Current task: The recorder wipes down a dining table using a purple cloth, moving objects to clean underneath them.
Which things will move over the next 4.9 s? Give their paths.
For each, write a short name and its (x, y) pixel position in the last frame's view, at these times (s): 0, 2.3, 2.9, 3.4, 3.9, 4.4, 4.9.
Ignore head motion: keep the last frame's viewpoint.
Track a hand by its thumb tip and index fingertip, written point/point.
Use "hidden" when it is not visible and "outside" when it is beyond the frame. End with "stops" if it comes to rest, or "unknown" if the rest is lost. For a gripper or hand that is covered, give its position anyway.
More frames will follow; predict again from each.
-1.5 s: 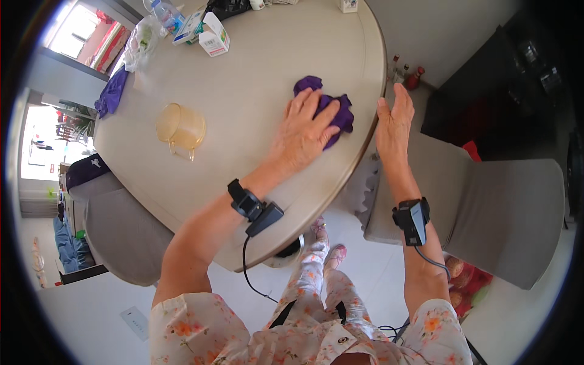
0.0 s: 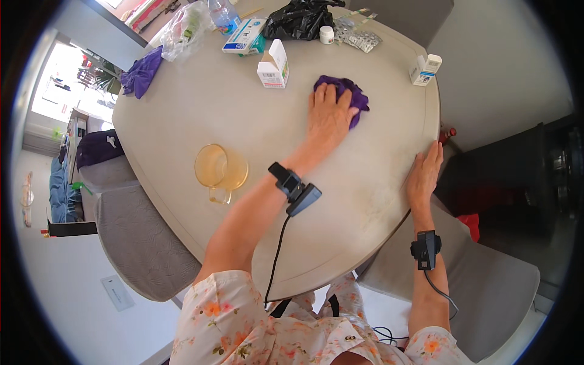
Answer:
dark purple wiping cloth: (343, 99) (340, 99) (304, 214) (334, 165) (367, 206) (394, 165) (380, 172)
left hand: (354, 110)/(347, 91) (345, 111)/(341, 94) (307, 241)/(313, 215) (338, 188)/(343, 163) (368, 238)/(380, 215) (400, 195)/(410, 170) (326, 215)/(321, 184)
right hand: (420, 155)/(436, 142) (420, 158)/(436, 144) (423, 154)/(438, 141) (423, 152)/(437, 140) (426, 151)/(438, 140) (439, 157)/(437, 144) (366, 196)/(383, 151)

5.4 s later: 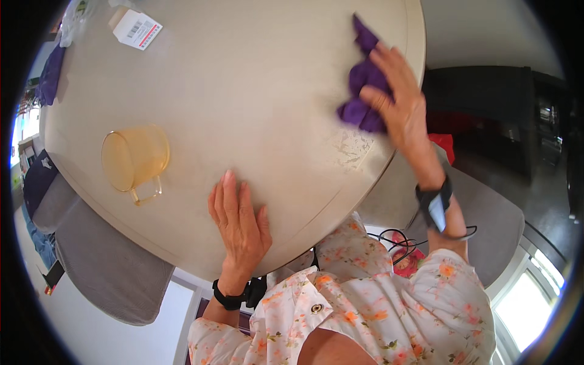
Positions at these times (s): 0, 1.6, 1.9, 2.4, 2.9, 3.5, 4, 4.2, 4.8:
dark purple wiping cloth: (367, 87) (288, 173) (227, 122) (227, 204) (193, 218) (153, 199) (121, 166) (106, 149) (132, 196)
yellow transparent mug: (135, 158) (135, 158) (135, 158) (135, 158) (135, 158) (128, 152) (129, 126) (132, 118) (125, 123)
left hand: (259, 206)/(243, 184) (231, 218)/(222, 206) (221, 225)/(212, 215) (201, 255)/(192, 250) (198, 251)/(188, 245) (200, 250)/(188, 246) (206, 249)/(190, 246) (209, 250)/(192, 245) (209, 249)/(197, 240)
right hand: (360, 94)/(373, 58) (284, 202)/(270, 167) (223, 130)/(209, 98) (240, 229)/(209, 209) (206, 236)/(176, 224) (157, 208)/(136, 192) (112, 159)/(107, 143) (94, 140)/(96, 128) (141, 214)/(128, 200)

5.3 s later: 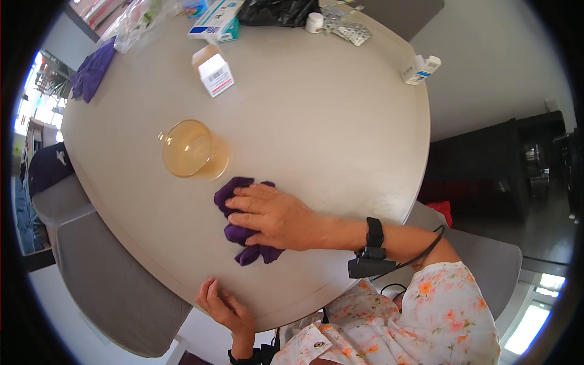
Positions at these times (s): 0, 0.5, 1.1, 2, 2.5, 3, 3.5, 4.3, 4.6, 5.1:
dark purple wiping cloth: (245, 220) (323, 100) (330, 58) (345, 59) stops
stack of flat blue-white and teal medicine boxes: (217, 19) (217, 19) (217, 19) (217, 19) (220, 25) (216, 33) (199, 45) stops
black plastic bag: (278, 12) (278, 12) (278, 12) (278, 12) (278, 12) (278, 12) (278, 12) (278, 12) (277, 17) (270, 21)
left hand: (225, 294)/(218, 283) (222, 294)/(216, 282) (226, 300)/(218, 285) (232, 304)/(221, 286) stops
right hand: (252, 244)/(237, 223) (323, 101)/(326, 81) (330, 49)/(338, 40) (257, 48)/(259, 24) (231, 45)/(225, 20) (238, 42)/(223, 30) (221, 55)/(203, 42) (261, 8)/outside (277, 17)/outside (275, 13)/(276, 1)

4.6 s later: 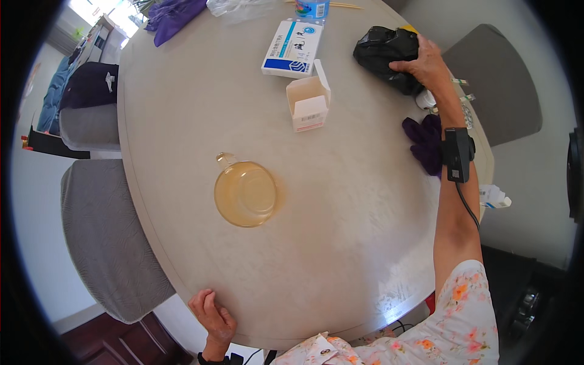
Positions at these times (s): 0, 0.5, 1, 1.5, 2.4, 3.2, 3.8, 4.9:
dark purple wiping cloth: (425, 141) (425, 141) (425, 141) (425, 141) (425, 141) (425, 141) (432, 141) (332, 175)
black plastic bag: (391, 57) (382, 59) (359, 68) (355, 43) (288, 37) (324, 39) (316, 60) (316, 60)
right hand: (391, 59)/(413, 35) (391, 53)/(397, 39) (368, 48)/(366, 44) (369, 18)/(370, 12) (293, 33)/(324, 4) (376, 56)/(385, 32) (424, 168)/(448, 139) (336, 207)/(325, 176)

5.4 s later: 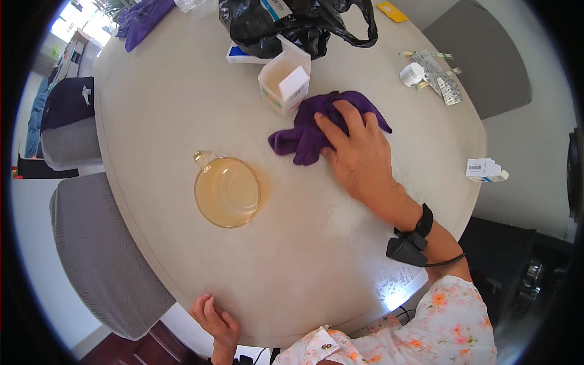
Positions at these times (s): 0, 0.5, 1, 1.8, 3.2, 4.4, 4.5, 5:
dark purple wiping cloth: (324, 125) (337, 70) (342, 29) hidden (342, 52) (410, 211) (417, 213) (423, 218)
white medicine box with green stomach picture: (285, 80) (297, 61) (324, 63) (339, 71) (325, 101) (309, 241) stops
left hand: (219, 313)/(211, 298) (219, 313)/(212, 297) (220, 314)/(213, 299) (222, 310)/(214, 299) (216, 310)/(212, 295) (209, 304)/(210, 291) stops
right hand: (329, 151)/(322, 119) (347, 84)/(342, 59) (355, 46)/(345, 31) (346, 16)/(349, 5) (351, 73)/(348, 51) (414, 239)/(415, 214) (423, 242)/(422, 217) (473, 188)/(493, 184)

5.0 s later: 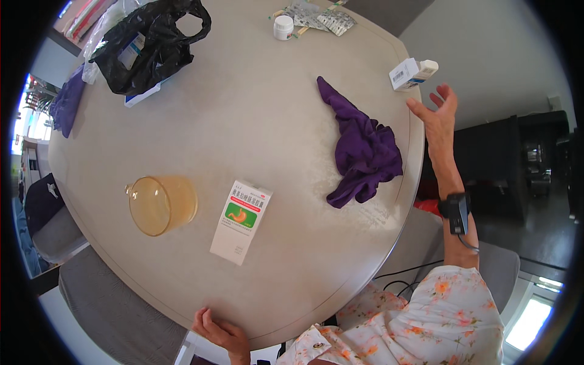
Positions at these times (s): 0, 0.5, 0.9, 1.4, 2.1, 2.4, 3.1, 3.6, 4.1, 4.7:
dark purple wiping cloth: (364, 151) (364, 151) (364, 151) (364, 151) (364, 151) (364, 151) (335, 63) (368, 89) (385, 61) (389, 50)
small white medicine box with blue markings: (412, 74) (413, 68) (349, 49) (305, 32) (277, 36) stops
right hand: (410, 98)/(435, 87) (393, 77)/(408, 65) (339, 65)/(348, 42) (295, 53)/(308, 31) (298, 58)/(312, 27) (353, 201)/(345, 127) (331, 68)/(338, 44) (364, 98)/(373, 73) (379, 57)/(389, 43) (388, 47)/(380, 40)

